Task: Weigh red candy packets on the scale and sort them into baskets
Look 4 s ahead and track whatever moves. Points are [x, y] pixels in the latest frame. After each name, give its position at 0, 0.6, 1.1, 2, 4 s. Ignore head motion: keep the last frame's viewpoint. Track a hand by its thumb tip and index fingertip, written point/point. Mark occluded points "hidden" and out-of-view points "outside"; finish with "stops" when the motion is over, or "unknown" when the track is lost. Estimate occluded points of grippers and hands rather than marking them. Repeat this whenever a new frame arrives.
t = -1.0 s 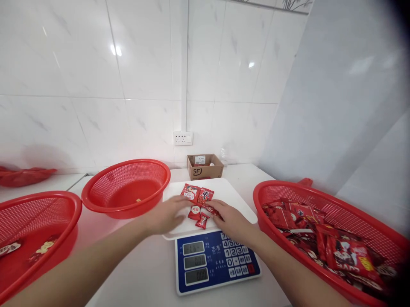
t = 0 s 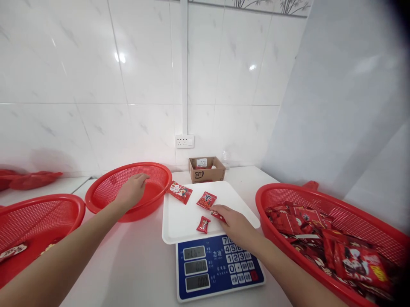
red packet with white cartoon figure: [180, 192] [180, 192] [181, 194] [139, 198] [139, 198]
left hand: [149, 182]/[154, 181] [187, 211]/[198, 217] [171, 198]/[182, 190] [209, 204]/[208, 197] unknown
right hand: [220, 218]/[209, 208] [219, 218]/[208, 210] [219, 218]/[208, 211] [218, 217]/[208, 212] [279, 234]/[267, 215]

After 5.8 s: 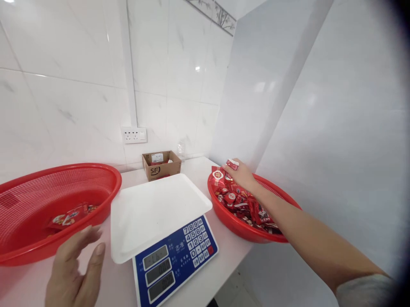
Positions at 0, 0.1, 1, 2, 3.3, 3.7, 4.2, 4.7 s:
small crimson packet with white logo: [233, 165] [224, 162] [168, 177] [151, 183] [172, 174] [167, 183] hidden hidden
red packet with yellow characters: hidden hidden [156, 193] [153, 209] [138, 189] [141, 191] [153, 191] [158, 185]
dark red packet with round emblem: [218, 177] [207, 176] [146, 187] [138, 191] hidden [131, 172] [136, 176] [140, 183]
right hand: [223, 166]/[226, 168] [213, 164]/[217, 167] [158, 173]/[160, 177] [159, 176]/[157, 176] [173, 168]/[169, 167] [170, 180]/[160, 177] [160, 179]/[159, 186] [160, 180]/[160, 187]

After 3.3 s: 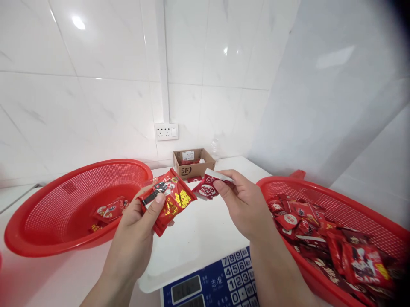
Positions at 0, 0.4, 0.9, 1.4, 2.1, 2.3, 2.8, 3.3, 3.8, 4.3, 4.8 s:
small crimson packet with white logo: [210, 185] [202, 194] hidden hidden hidden hidden hidden [211, 214] stops
red packet with yellow characters: [167, 200] [171, 203] [184, 206] [192, 198] [194, 200] [195, 205] [196, 202] [187, 232] stops
dark red packet with round emblem: hidden [159, 181] [165, 186] [169, 197] [168, 193] [165, 192] [169, 192] [159, 199] [181, 201] [189, 208] [190, 211]
left hand: [165, 191]/[165, 187] [166, 193]/[167, 180] [180, 205]/[180, 187] [186, 210]/[191, 201] [182, 209]/[187, 198] [181, 208]/[185, 195] [177, 205]/[186, 195] [169, 201]/[156, 180] [179, 216]/[191, 204] [179, 211]/[179, 201] [185, 212]/[185, 205]
right hand: [214, 179]/[208, 176] [207, 192]/[194, 187] [196, 196]/[194, 203] [197, 199]/[196, 208] [192, 208]/[193, 215] [201, 200]/[195, 203] [215, 179]/[206, 195] [200, 186]/[198, 177] [195, 203]/[187, 189] [207, 196]/[197, 182] [201, 196]/[201, 205]

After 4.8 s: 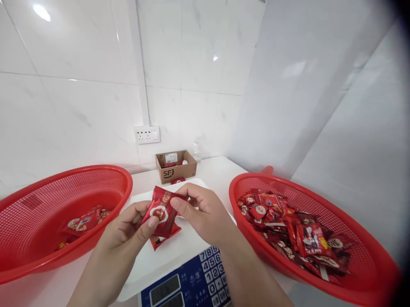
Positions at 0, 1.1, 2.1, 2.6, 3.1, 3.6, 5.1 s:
small crimson packet with white logo: [180, 214] [180, 214] [180, 214] [180, 214] [180, 214] [180, 214] [187, 223]
dark red packet with round emblem: [161, 213] [158, 213] [153, 207] [156, 211] [161, 213] [172, 199] [168, 243]
left hand: [157, 214]/[159, 207] [153, 209]/[156, 204] [156, 209]/[161, 211] [158, 211]/[165, 209] [164, 218]/[171, 215] [152, 207]/[155, 204] [171, 259]/[180, 237]
right hand: [171, 198]/[172, 206] [161, 203]/[164, 212] [167, 197]/[165, 210] [170, 198]/[165, 199] [174, 192]/[174, 202] [176, 192]/[173, 183] [197, 224]/[185, 219]

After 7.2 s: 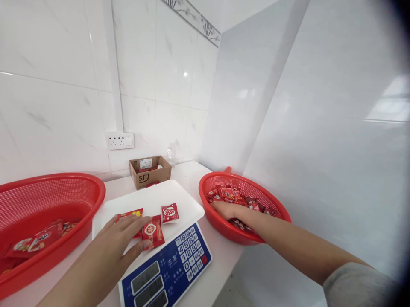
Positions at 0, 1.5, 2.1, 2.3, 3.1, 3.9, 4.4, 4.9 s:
narrow orange-red candy packet: hidden [155, 214] [137, 204] [130, 203] [149, 205] [144, 207] stops
left hand: [146, 237]/[152, 218] [154, 223]/[156, 218] [143, 216]/[142, 203] [139, 210]/[139, 204] [123, 206]/[122, 194] [123, 208]/[122, 197] [128, 212]/[125, 198] [128, 213]/[126, 200]
right hand: [215, 216]/[210, 216] [159, 211]/[157, 204] [152, 208]/[149, 205] [149, 211]/[148, 204] [159, 198]/[154, 193] [162, 210]/[157, 200] [214, 221]/[208, 216] [214, 208]/[212, 211]

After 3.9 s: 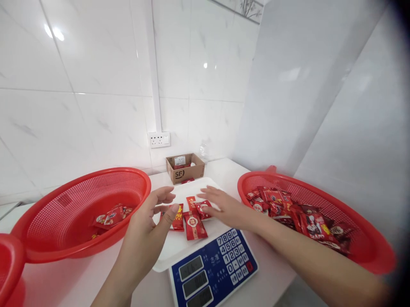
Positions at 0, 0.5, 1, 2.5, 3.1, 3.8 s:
left hand: [175, 201]/[171, 190] [180, 205]/[174, 192] [180, 206]/[174, 194] [177, 204]/[173, 193] [178, 212]/[178, 200] [187, 241]/[191, 223]
right hand: [205, 207]/[198, 196] [260, 226]/[251, 219] [258, 211]/[255, 214] [194, 209]/[187, 209] [205, 217]/[196, 204] [216, 212]/[199, 208]

